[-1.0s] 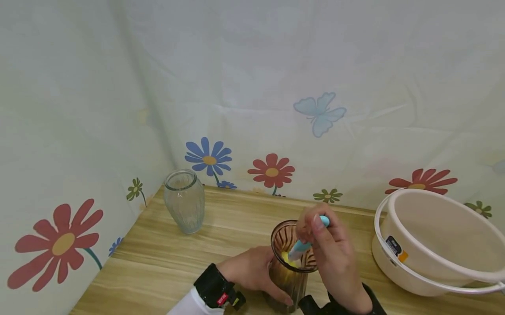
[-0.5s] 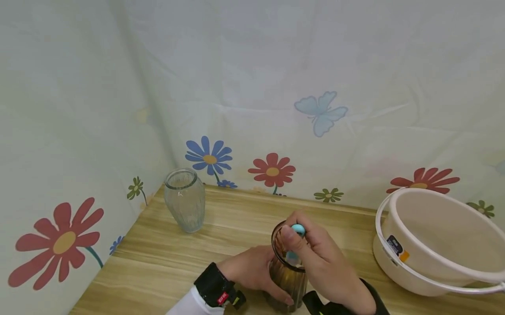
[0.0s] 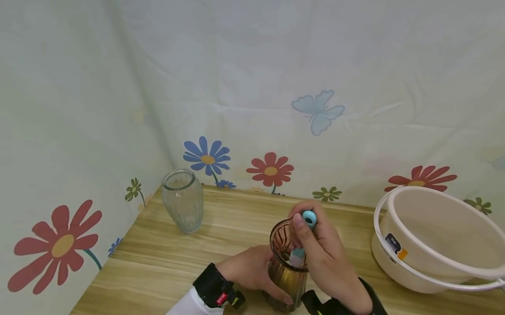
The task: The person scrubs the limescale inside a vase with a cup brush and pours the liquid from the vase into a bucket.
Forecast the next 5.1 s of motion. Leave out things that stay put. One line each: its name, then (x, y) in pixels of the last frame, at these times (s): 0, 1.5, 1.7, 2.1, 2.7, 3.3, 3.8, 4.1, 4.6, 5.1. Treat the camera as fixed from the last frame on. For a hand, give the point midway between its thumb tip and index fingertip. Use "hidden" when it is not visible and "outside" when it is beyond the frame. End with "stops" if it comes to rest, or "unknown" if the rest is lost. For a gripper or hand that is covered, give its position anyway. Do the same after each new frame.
cup brush with blue handle and yellow sponge head: (298, 253) (300, 252) (298, 253) (298, 254) (296, 253) (315, 247) (309, 252) (304, 254) (298, 255) (298, 255)
right hand: (295, 217) (296, 218) (292, 221) (291, 225) (288, 225) (334, 210) (329, 214) (317, 213) (292, 222) (293, 222)

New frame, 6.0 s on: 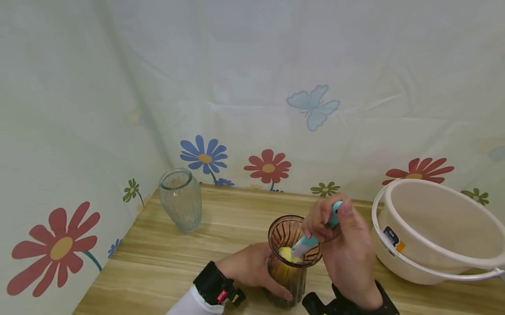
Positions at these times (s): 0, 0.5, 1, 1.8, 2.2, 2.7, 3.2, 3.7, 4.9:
cup brush with blue handle and yellow sponge head: (305, 244) (297, 250) (293, 254) (289, 252) (300, 244) (309, 243) (295, 248) (296, 249) (306, 242)
right hand: (335, 210) (315, 214) (293, 227) (283, 215) (305, 209) (347, 215) (301, 220) (298, 221) (322, 205)

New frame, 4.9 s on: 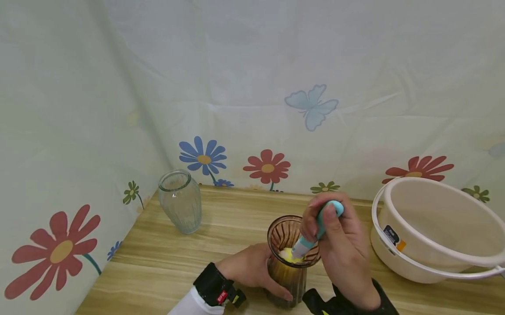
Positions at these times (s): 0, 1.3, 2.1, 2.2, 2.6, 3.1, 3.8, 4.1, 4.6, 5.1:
cup brush with blue handle and yellow sponge head: (305, 242) (293, 253) (295, 249) (296, 248) (302, 242) (317, 244) (305, 247) (298, 247) (290, 250) (286, 253)
right hand: (321, 206) (289, 223) (295, 215) (300, 211) (323, 207) (353, 214) (334, 219) (315, 215) (291, 219) (280, 216)

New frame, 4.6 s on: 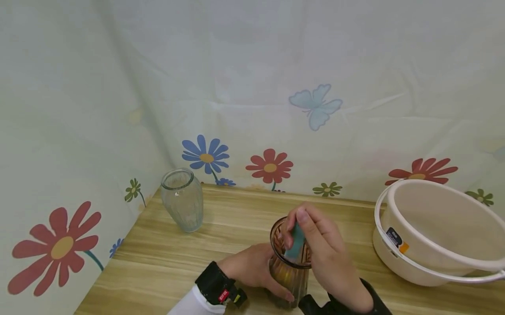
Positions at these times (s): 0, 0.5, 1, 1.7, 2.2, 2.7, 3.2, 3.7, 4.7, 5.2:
cup brush with blue handle and yellow sponge head: (294, 250) (290, 254) (300, 248) (298, 250) (293, 255) (295, 254) (307, 247) (303, 249) (296, 252) (312, 245)
right hand: (295, 219) (283, 216) (300, 201) (290, 212) (280, 226) (287, 223) (314, 216) (306, 219) (291, 222) (325, 214)

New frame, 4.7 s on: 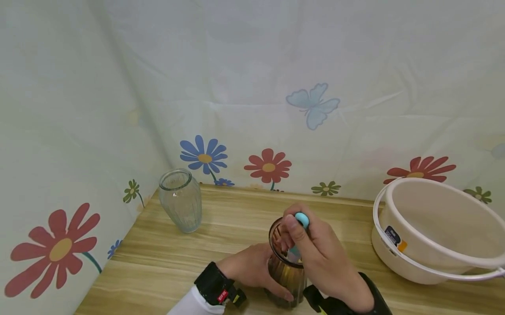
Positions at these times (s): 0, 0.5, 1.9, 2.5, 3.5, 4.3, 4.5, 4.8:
cup brush with blue handle and yellow sponge head: (294, 251) (310, 245) (293, 254) (301, 248) (294, 250) stops
right hand: (289, 221) (323, 213) (283, 230) (316, 220) (304, 220) (300, 222) (294, 228) (296, 225)

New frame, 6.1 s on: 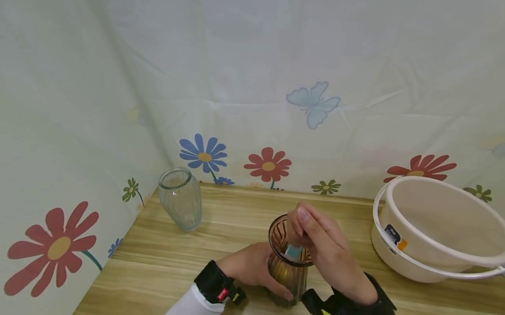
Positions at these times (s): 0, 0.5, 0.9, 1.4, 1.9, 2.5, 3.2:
cup brush with blue handle and yellow sponge head: (294, 251) (297, 248) (297, 248) (295, 250) (297, 249) (306, 246) (303, 258)
right hand: (302, 221) (305, 219) (302, 219) (294, 217) (302, 218) (327, 208) (342, 230)

